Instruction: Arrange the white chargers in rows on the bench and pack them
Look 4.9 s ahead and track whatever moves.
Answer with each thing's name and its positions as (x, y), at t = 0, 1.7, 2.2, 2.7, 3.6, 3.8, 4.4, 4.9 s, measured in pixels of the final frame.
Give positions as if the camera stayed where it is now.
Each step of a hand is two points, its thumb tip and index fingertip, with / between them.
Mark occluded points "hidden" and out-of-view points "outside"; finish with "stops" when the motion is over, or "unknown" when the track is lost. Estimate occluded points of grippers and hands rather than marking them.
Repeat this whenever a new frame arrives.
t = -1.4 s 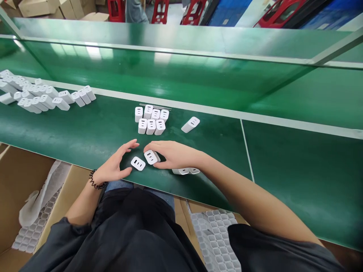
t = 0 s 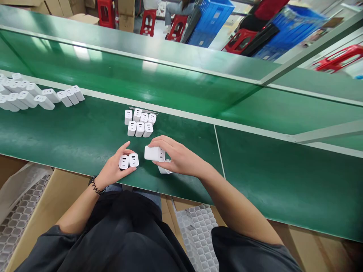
white charger: (134, 160) (135, 161) (136, 163) (140, 168) (135, 164) stops
white charger: (154, 153) (143, 161) (144, 160) (148, 166) (145, 166) stops
white charger: (165, 169) (165, 169) (165, 169) (159, 164) (154, 169) stops
white charger: (177, 167) (177, 167) (177, 167) (169, 170) (163, 171) stops
left hand: (133, 166)/(130, 142) (135, 172)/(128, 141) (148, 176)/(149, 150) (154, 175)/(155, 159) (134, 175)/(133, 143) (120, 173)/(114, 142) (122, 176)/(113, 149) (123, 174)/(117, 149)

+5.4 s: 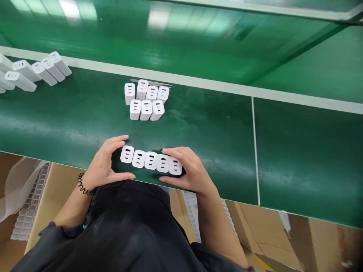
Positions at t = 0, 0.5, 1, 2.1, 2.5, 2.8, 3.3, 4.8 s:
white charger: (151, 160) (151, 161) (151, 161) (156, 195) (153, 198) (150, 201) (148, 194) (146, 131)
white charger: (175, 166) (175, 166) (175, 165) (194, 198) (183, 198) (178, 196) (174, 194) (158, 132)
left hand: (134, 175)/(128, 143) (151, 169)/(152, 150) (150, 168)/(153, 150) (154, 196)/(159, 200) (152, 200)/(151, 207) (151, 208)/(138, 197) (151, 210)/(137, 176) (148, 142)/(155, 118)
right hand: (159, 177)/(162, 151) (159, 174)/(162, 155) (166, 176)/(168, 154) (179, 190)/(202, 199) (168, 196)/(179, 196) (158, 199)/(167, 189) (154, 202)/(166, 182) (153, 142)/(153, 120)

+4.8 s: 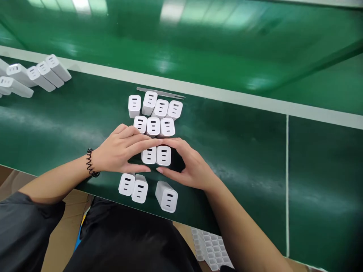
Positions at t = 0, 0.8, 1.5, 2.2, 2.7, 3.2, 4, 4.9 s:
white charger: (164, 156) (165, 157) (166, 160) (170, 159) (179, 151) (178, 150) (170, 154) (168, 160)
right hand: (158, 168)/(159, 143) (159, 163)/(159, 146) (162, 162)/(160, 149) (164, 162)/(164, 146) (168, 159)/(172, 140) (170, 159)/(171, 139) (164, 161)/(166, 146) (152, 169)/(155, 143)

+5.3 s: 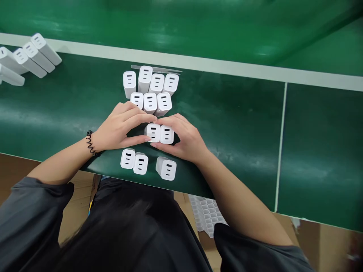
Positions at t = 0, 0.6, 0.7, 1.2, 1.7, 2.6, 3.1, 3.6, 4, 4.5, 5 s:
white charger: (153, 133) (153, 140) (153, 140) (154, 136) (154, 136) (154, 135) (153, 136) (153, 136) (153, 135) (154, 132) (177, 110)
white charger: (167, 134) (169, 143) (170, 143) (171, 140) (171, 139) (169, 138) (169, 138) (169, 138) (170, 138) (169, 136) (193, 116)
left hand: (151, 140)/(154, 121) (147, 157)/(155, 128) (147, 154)/(156, 127) (147, 145)/(160, 124) (148, 145)/(160, 127) (148, 146)/(157, 126) (148, 143)/(158, 125) (147, 143)/(157, 125) (148, 143)/(158, 123) (147, 140)/(156, 121) (139, 121)/(140, 119)
right hand: (151, 143)/(153, 125) (153, 146)/(154, 131) (153, 147)/(153, 130) (152, 142)/(156, 124) (152, 145)/(155, 125) (151, 145)/(154, 126) (153, 141)/(155, 125) (153, 140)/(155, 126) (152, 142)/(155, 124) (154, 138)/(154, 123) (178, 120)/(182, 103)

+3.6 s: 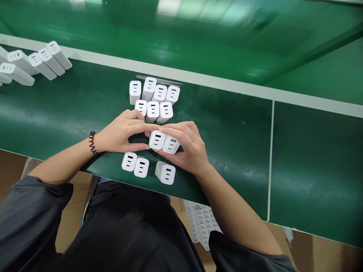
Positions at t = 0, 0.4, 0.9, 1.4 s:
white charger: (157, 140) (157, 139) (157, 137) (179, 118)
white charger: (171, 144) (171, 143) (170, 142) (193, 124)
left hand: (150, 147)/(160, 130) (150, 146)/(161, 129) (150, 144)/(158, 127) (143, 126)/(144, 124)
right hand: (155, 145)/(159, 131) (154, 146)/(158, 129) (156, 143)/(158, 128) (179, 127)/(183, 112)

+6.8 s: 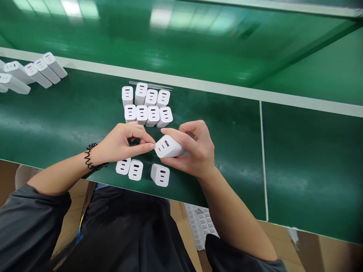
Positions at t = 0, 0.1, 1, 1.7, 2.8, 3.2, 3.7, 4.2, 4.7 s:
white charger: (165, 116) (165, 116) (165, 116) (165, 116) (165, 116) (165, 116) (164, 115) (163, 117) (162, 126)
white charger: (168, 147) (168, 147) (164, 140) (165, 141) (163, 140) (180, 129) (174, 121) (177, 121) (174, 126)
left hand: (155, 147)/(155, 149) (155, 147)/(155, 149) (157, 150)/(156, 133) (158, 151)/(160, 133) (153, 146)/(160, 132) (145, 126)/(147, 121) (157, 126)/(167, 104) (155, 125)/(166, 109) (154, 132)/(163, 119)
right hand: (163, 145)/(160, 130) (163, 144)/(159, 131) (153, 154)/(161, 131) (155, 152)/(162, 131) (158, 146)/(162, 132) (174, 138)/(176, 123) (169, 131)/(171, 116) (172, 130)/(176, 117) (167, 135)/(169, 121)

